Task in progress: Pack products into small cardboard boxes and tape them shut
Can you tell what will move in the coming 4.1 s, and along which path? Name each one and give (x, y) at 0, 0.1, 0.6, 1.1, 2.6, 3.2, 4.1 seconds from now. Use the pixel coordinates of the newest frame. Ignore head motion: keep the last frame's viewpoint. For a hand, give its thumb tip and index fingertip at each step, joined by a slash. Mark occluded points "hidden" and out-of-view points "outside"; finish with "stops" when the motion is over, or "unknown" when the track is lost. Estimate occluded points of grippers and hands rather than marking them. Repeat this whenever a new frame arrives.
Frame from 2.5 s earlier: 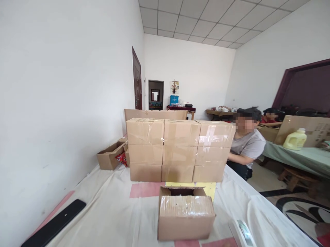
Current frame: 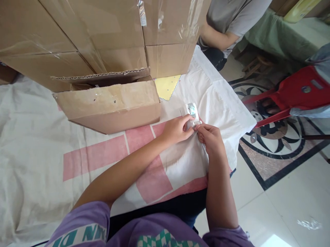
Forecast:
small cardboard box: (109, 104) (109, 104) (109, 104) (109, 104) (109, 104) (98, 106) (110, 101)
strip of clear tape: hidden hidden (198, 130) (162, 132) (67, 87) (75, 101) (72, 98)
left hand: (192, 129)/(194, 122) (192, 129)/(194, 122) (194, 135)/(197, 128) (162, 136)/(165, 140) (72, 98)/(77, 111) (81, 108)/(86, 92) unknown
right hand: (196, 126)/(195, 130) (195, 128)/(195, 132) (199, 130)/(194, 134) (164, 131)/(158, 126) (59, 74)/(48, 46) (49, 89)/(54, 75) (71, 94)/(69, 82)

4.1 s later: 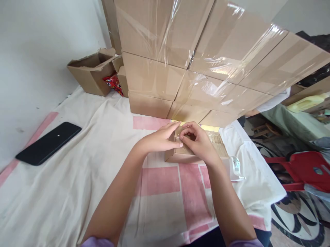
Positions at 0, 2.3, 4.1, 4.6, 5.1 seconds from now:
small cardboard box: (195, 145) (251, 128) stops
small cardboard box: (94, 72) (94, 72) hidden (201, 150) (203, 152)
red snack packet: (113, 84) (113, 84) hidden (213, 173) (204, 180)
right hand: (181, 136)/(182, 129) (271, 129)/(274, 118) unknown

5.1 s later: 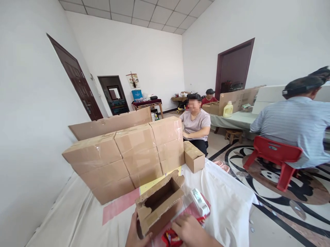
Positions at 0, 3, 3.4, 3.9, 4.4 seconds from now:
red snack packet: (174, 237) (166, 230) outside (171, 240) outside
left hand: (151, 231)/(142, 207) outside outside outside outside
right hand: outside/(174, 229) (170, 229)/(166, 221) outside/(169, 233) outside/(173, 233) outside/(179, 236)

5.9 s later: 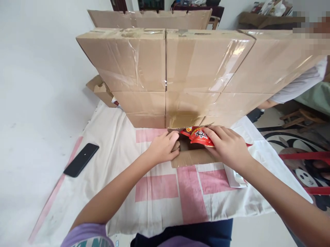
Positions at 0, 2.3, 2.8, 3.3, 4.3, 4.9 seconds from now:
small cardboard box: (195, 149) (199, 176) (203, 191) (203, 177) (198, 167) (198, 167)
red snack packet: (201, 137) (199, 181) hidden hidden hidden hidden
right hand: (204, 142)/(203, 131) (245, 185)/(218, 170) (233, 188)/(228, 170) (268, 199)/(264, 183) (243, 181)/(243, 184) (242, 177)/(244, 180)

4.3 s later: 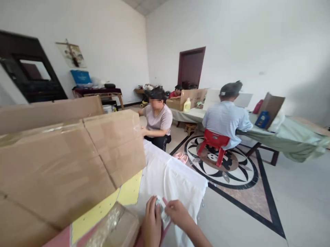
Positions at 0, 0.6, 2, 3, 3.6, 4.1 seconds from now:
strip of clear tape: hidden hidden (172, 218) (174, 225) outside outside
left hand: (157, 205)/(157, 196) (158, 202)/(161, 194) (162, 209)/(160, 198) (162, 206)/(158, 197) outside outside
right hand: (166, 208)/(167, 213) (164, 206)/(167, 206) (171, 218)/(175, 228) (174, 225)/(176, 234) outside outside

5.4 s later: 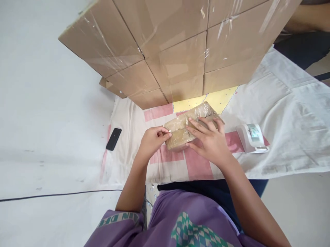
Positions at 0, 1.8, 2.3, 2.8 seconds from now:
small cardboard box: (190, 126) (188, 137) (236, 104) (290, 66)
right hand: (188, 141)/(186, 128) (199, 160)/(233, 127) unknown

